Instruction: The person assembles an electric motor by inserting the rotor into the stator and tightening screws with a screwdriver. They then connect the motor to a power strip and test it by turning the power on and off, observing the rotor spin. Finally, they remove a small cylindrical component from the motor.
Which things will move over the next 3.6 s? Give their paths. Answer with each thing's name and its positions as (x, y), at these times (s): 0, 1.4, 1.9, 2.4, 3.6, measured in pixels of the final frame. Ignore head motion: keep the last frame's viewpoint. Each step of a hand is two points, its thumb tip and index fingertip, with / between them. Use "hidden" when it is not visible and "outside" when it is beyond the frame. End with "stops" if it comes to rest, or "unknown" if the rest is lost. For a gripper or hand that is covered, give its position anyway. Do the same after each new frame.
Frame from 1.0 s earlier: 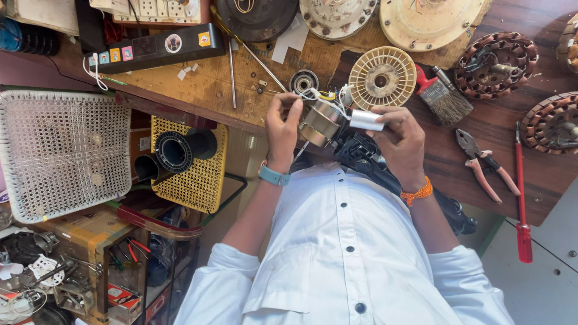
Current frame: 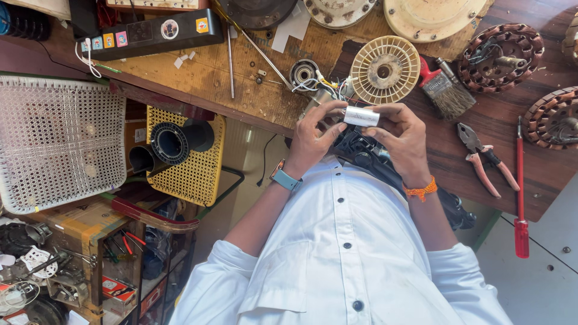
silver cylindrical capacitor: (361, 117) (368, 126) (369, 125) (370, 124) (365, 121)
left hand: (344, 126)/(344, 104) (350, 135)/(349, 112) (352, 134)/(349, 116) (353, 136)/(350, 118) (344, 121)/(350, 109)
right hand: (367, 130)/(373, 111) (375, 139)/(384, 119) (376, 138)/(383, 118) (377, 137)/(383, 116) (373, 137)/(381, 112)

